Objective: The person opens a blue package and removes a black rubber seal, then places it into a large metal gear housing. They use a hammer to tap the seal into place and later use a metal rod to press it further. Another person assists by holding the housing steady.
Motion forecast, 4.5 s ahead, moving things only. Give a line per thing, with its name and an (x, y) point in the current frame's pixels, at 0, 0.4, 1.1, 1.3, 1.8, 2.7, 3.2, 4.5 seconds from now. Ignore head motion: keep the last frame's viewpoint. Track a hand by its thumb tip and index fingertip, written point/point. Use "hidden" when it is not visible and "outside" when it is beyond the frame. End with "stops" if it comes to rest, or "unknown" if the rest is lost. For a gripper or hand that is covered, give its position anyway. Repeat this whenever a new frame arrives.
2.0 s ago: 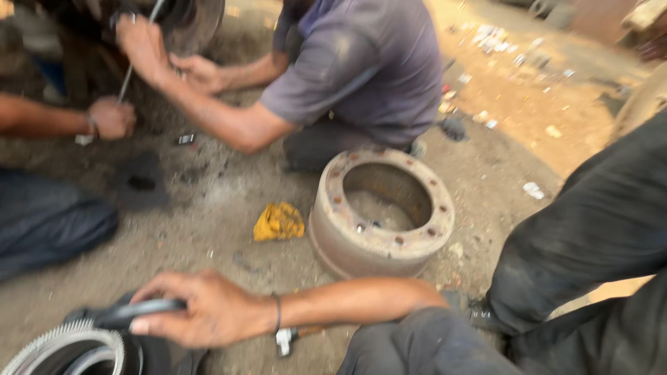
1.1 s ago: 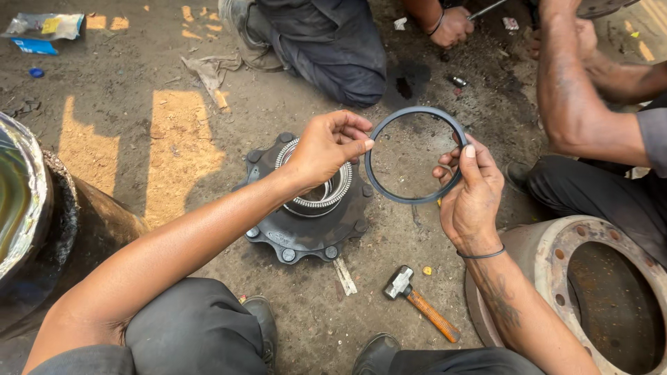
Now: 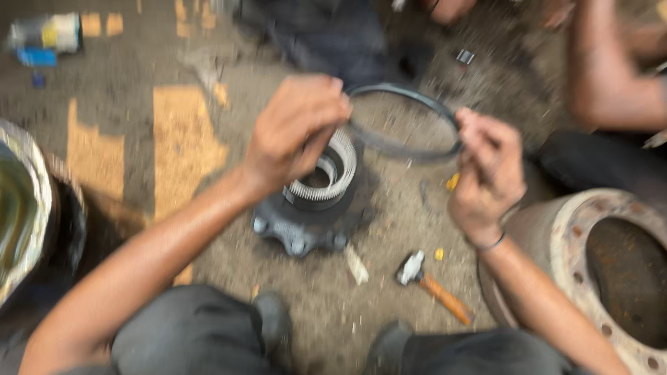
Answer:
black rubber seal ring: (401, 123) (373, 145) (320, 171) (322, 169) (321, 167) (315, 167) (316, 173) hidden
left hand: (341, 123)/(343, 115) (329, 126)/(331, 113) (292, 157)/(292, 151) (294, 154)/(291, 151) (306, 164)/(294, 142) (290, 195)/(289, 138) (286, 202)/(288, 140) (377, 148)/(387, 115)
right hand: (465, 141)/(462, 129) (423, 148)/(423, 132) (340, 193)/(356, 169) (335, 205)/(354, 166) (336, 201)/(355, 163) (333, 201)/(353, 162) (334, 208)/(355, 171) (400, 179)/(406, 157)

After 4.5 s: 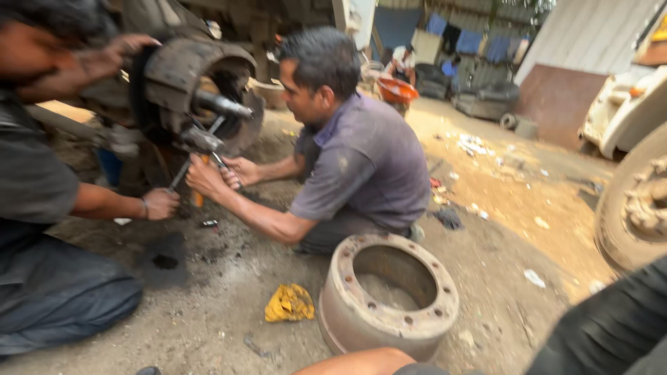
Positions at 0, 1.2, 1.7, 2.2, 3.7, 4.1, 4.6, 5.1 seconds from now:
left hand: (155, 362)/(146, 326) outside outside outside outside outside outside outside
right hand: outside/(180, 350) outside outside/(102, 355) outside outside stops

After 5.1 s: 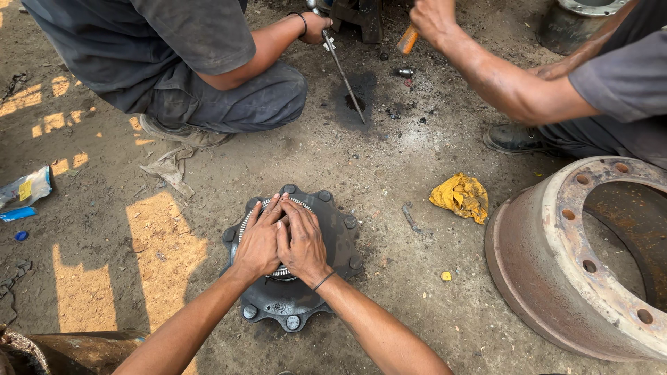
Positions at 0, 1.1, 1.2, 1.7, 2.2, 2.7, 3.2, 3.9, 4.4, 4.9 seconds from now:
hammer with orange wooden handle: (415, 23) (415, 23) (415, 23) (453, 249) (432, 272) (391, 244) (332, 278) (360, 269) (297, 256) (287, 246)
left hand: (289, 237)/(291, 207) (293, 228)/(299, 203) (292, 228)/(299, 204) (290, 231)/(297, 207) (298, 227)/(301, 203) (303, 222)/(309, 199) stops
right hand: (281, 225)/(286, 201) (388, 163)/(425, 152) (451, 155)/(496, 162) (439, 253)/(451, 233) (448, 276)/(463, 271) (429, 239)/(440, 236) (390, 286)/(396, 272) (401, 283)/(406, 278) (400, 261)/(402, 270) (380, 258)/(395, 258)

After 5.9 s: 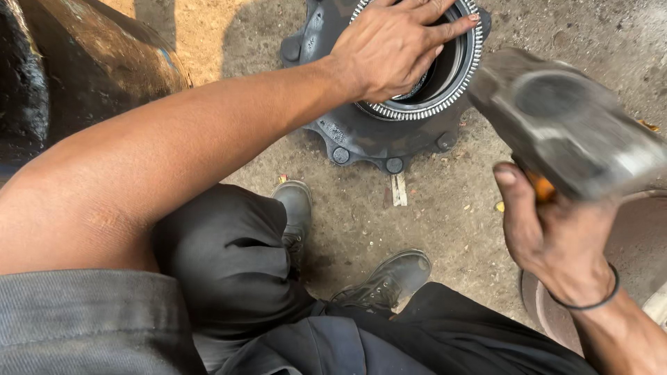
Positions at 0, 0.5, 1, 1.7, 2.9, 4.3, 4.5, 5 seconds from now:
hammer with orange wooden handle: (552, 161) (513, 168) (517, 160) (547, 148) (580, 71) (573, 81) (613, 96) (513, 130)
left hand: (436, 48)/(472, 14) (440, 37)/outside (443, 36)/outside (451, 61)/outside (436, 122)/outside (432, 123)/outside (427, 120)/outside (407, 62)/outside
right hand: (502, 172)/(515, 173) (465, 181)/(479, 163) (476, 169)/(490, 167) (514, 160)/(542, 143) (556, 83)/(579, 89) (554, 91)/(559, 90) (585, 107)/(591, 112) (503, 151)/(513, 139)

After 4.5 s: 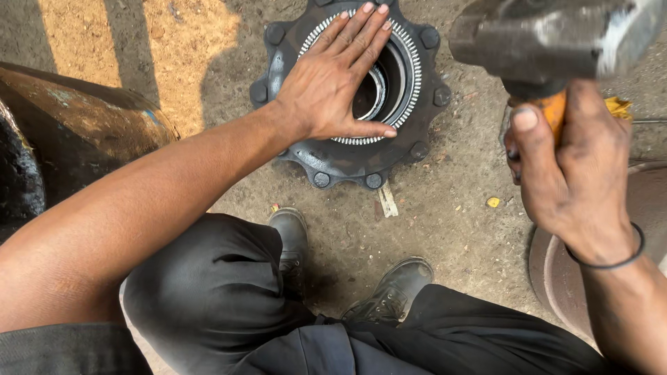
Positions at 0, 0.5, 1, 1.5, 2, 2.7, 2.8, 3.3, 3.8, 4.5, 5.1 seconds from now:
hammer with orange wooden handle: (544, 94) (472, 134) (471, 127) (429, 156) (430, 150) (492, 190) (458, 174) (504, 144) (570, 73) (385, 38) outside
left hand: (391, 136)/(382, 26) (365, 86)/(383, 17) (367, 87)/(385, 21) (373, 79)/(388, 16) (369, 77)/(390, 10) (375, 74)/(396, 23) (380, 74)/(400, 22) (393, 80)/(402, 14) (404, 102)/(399, 17) (435, 67)/(402, 44) (431, 67)/outside
right hand: (518, 110)/(532, 110) (465, 155)/(476, 141) (465, 145)/(479, 138) (427, 163)/(446, 153) (437, 167)/(455, 160) (435, 186)/(442, 168) (427, 184)/(438, 169) (476, 156)/(492, 132) (544, 89)/(555, 89) (377, 57)/(384, 34) outside

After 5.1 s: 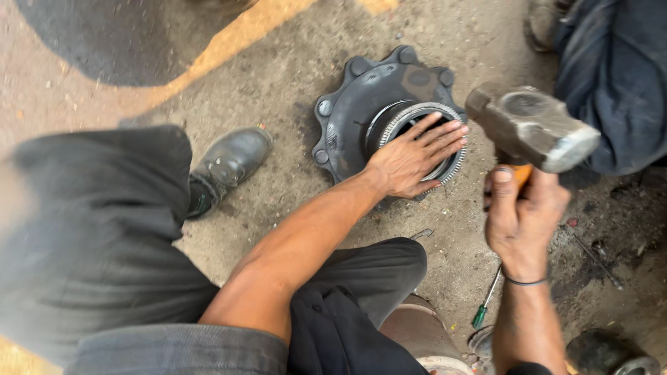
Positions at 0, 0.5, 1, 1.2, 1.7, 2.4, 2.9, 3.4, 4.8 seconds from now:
hammer with orange wooden handle: (519, 167) (475, 238) (444, 241) (439, 222) (430, 233) (418, 229) (479, 286) (440, 250) (438, 234)
left hand: (439, 183)/(465, 135) (463, 94)/(464, 41) (455, 96)/(462, 58) (460, 132)/(485, 79) (399, 185)/(450, 142) (400, 194)/(448, 152) (395, 200)/(449, 157) (419, 178)/(452, 148) (396, 192)/(447, 152)
right hand: (501, 167)/(504, 153) (474, 231)/(462, 226) (445, 234)/(430, 233) (449, 220)/(431, 214) (439, 226)/(422, 224) (417, 224)/(408, 220) (456, 269)/(451, 261) (430, 247)/(428, 248) (436, 229)/(428, 228)

